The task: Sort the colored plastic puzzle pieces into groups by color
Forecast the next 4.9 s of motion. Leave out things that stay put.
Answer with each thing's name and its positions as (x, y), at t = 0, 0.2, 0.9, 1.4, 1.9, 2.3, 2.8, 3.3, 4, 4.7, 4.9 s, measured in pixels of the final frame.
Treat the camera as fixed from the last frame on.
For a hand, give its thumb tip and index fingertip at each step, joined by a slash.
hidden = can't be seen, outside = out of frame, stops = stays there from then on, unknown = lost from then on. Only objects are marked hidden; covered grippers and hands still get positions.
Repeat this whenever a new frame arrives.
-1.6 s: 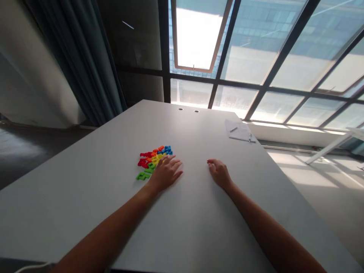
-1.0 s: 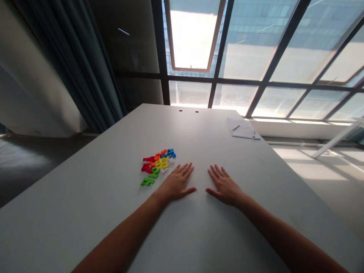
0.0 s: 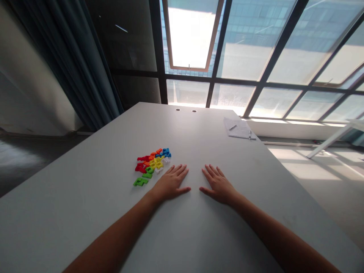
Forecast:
pile of colored plastic puzzle pieces: (152, 165) (152, 165) (157, 160) (159, 160) (194, 185) stops
red plastic puzzle piece: (140, 168) (140, 168) (138, 165) (137, 163) (174, 174) stops
orange plastic puzzle piece: (159, 151) (159, 151) (159, 151) (159, 151) (159, 151) (159, 151) (159, 151) (201, 171) (203, 161) (195, 162) (195, 163)
left hand: (190, 189)/(191, 170) (190, 189)/(190, 170) (170, 171)/(165, 153) (172, 165)/(170, 152) (204, 203)/(208, 180) (192, 183)/(194, 164) (185, 172)/(186, 164) (176, 159)/(180, 156) (179, 161)/(181, 160) (193, 165)/(193, 162) (193, 165)/(193, 162)
right hand: (200, 189)/(202, 169) (199, 189)/(201, 170) (204, 181)/(205, 163) (204, 182)/(203, 167) (207, 177)/(206, 164) (208, 175)/(206, 164) (209, 174)/(204, 169) (204, 169)/(202, 170) (204, 162)/(202, 159) (197, 163)/(196, 157) (196, 165)/(195, 159)

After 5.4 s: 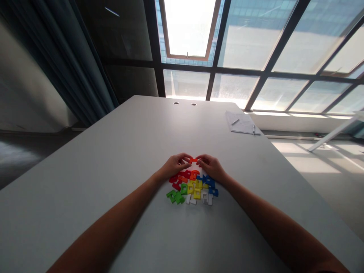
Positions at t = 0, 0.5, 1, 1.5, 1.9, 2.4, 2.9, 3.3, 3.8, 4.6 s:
orange plastic puzzle piece: (193, 160) (193, 160) (193, 160) (193, 161) (193, 160) (193, 157) (193, 158) (202, 156) (201, 153) (198, 139)
left hand: (192, 164)/(192, 159) (192, 163)/(191, 159) (191, 163)/(191, 158) (191, 164)/(190, 158) (192, 162)/(190, 160) (191, 159)/(190, 162) (191, 161)/(189, 164) (182, 155)/(182, 157) (183, 159)/(184, 160) (182, 159)/(183, 161)
right hand: (198, 162)/(196, 160) (198, 162)/(197, 159) (197, 163)/(196, 160) (197, 164)/(196, 161) (197, 162)/(195, 157) (196, 161)/(195, 160) (197, 161)/(195, 159) (206, 158)/(205, 158) (205, 157)/(201, 155) (204, 146)/(205, 137)

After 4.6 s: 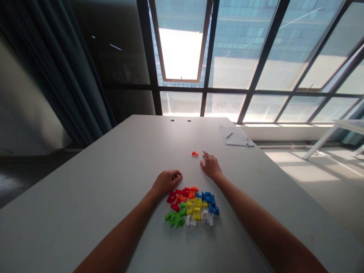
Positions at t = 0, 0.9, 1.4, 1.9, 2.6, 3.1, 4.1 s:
blue plastic puzzle piece: (209, 198) (207, 194) (202, 184) (192, 181) stops
left hand: (181, 177)/(182, 178) (182, 178)/(183, 179) (185, 183)/(186, 183) (192, 185)/(192, 177) (190, 184)/(192, 178) (190, 182)/(190, 184) (191, 186)/(191, 179)
right hand: (202, 161)/(202, 152) (204, 190)/(201, 187) (204, 182)/(200, 181) (196, 178)/(195, 178) (198, 183)/(196, 178) stops

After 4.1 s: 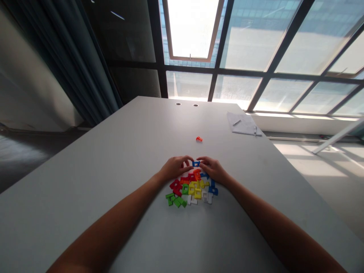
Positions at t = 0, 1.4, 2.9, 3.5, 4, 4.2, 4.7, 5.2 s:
blue plastic puzzle piece: (196, 164) (221, 145) stops
blue plastic puzzle piece: (204, 175) (204, 175) (198, 160) (196, 163) (196, 163) (196, 163) (196, 164) (199, 159)
right hand: (200, 165)/(196, 161) (221, 154)/(221, 147) (200, 164)/(199, 157) (200, 167)/(198, 160) (201, 166)/(198, 161) (201, 166)/(198, 161) (201, 168)/(200, 164) (203, 162)/(203, 159)

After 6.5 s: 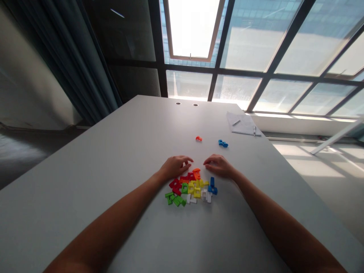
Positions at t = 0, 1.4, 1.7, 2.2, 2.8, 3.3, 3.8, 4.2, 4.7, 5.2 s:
blue plastic puzzle piece: (212, 182) (194, 163) (194, 164) (194, 163) (194, 163) (195, 163) (221, 150) (223, 147) stops
blue plastic puzzle piece: (212, 190) (212, 190) (212, 190) (212, 190) (212, 190) (212, 190) (212, 190) (212, 190) (212, 190) (209, 171)
right hand: (206, 165)/(204, 165) (197, 164)/(197, 163) (198, 167)/(196, 162) (198, 166)/(195, 163) (198, 166)/(196, 163) (198, 165)/(196, 162) (223, 152)/(223, 152) (224, 151)/(222, 145) (212, 183)/(210, 179) (212, 176)/(209, 172)

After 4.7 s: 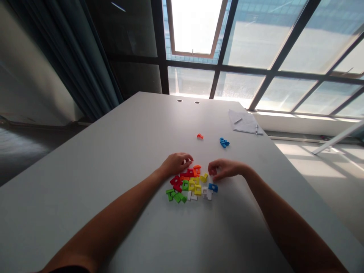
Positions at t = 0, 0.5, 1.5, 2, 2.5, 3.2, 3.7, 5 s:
blue plastic puzzle piece: (213, 187) (210, 169) (197, 161) (196, 161) (196, 161) (196, 161) (196, 161) (209, 149)
right hand: (213, 181)/(211, 176) (213, 174)/(210, 170) (200, 164)/(197, 160) (201, 165)/(197, 160) (200, 164)/(197, 160) (200, 164)/(197, 160) (200, 164)/(197, 160) (211, 152)/(211, 149)

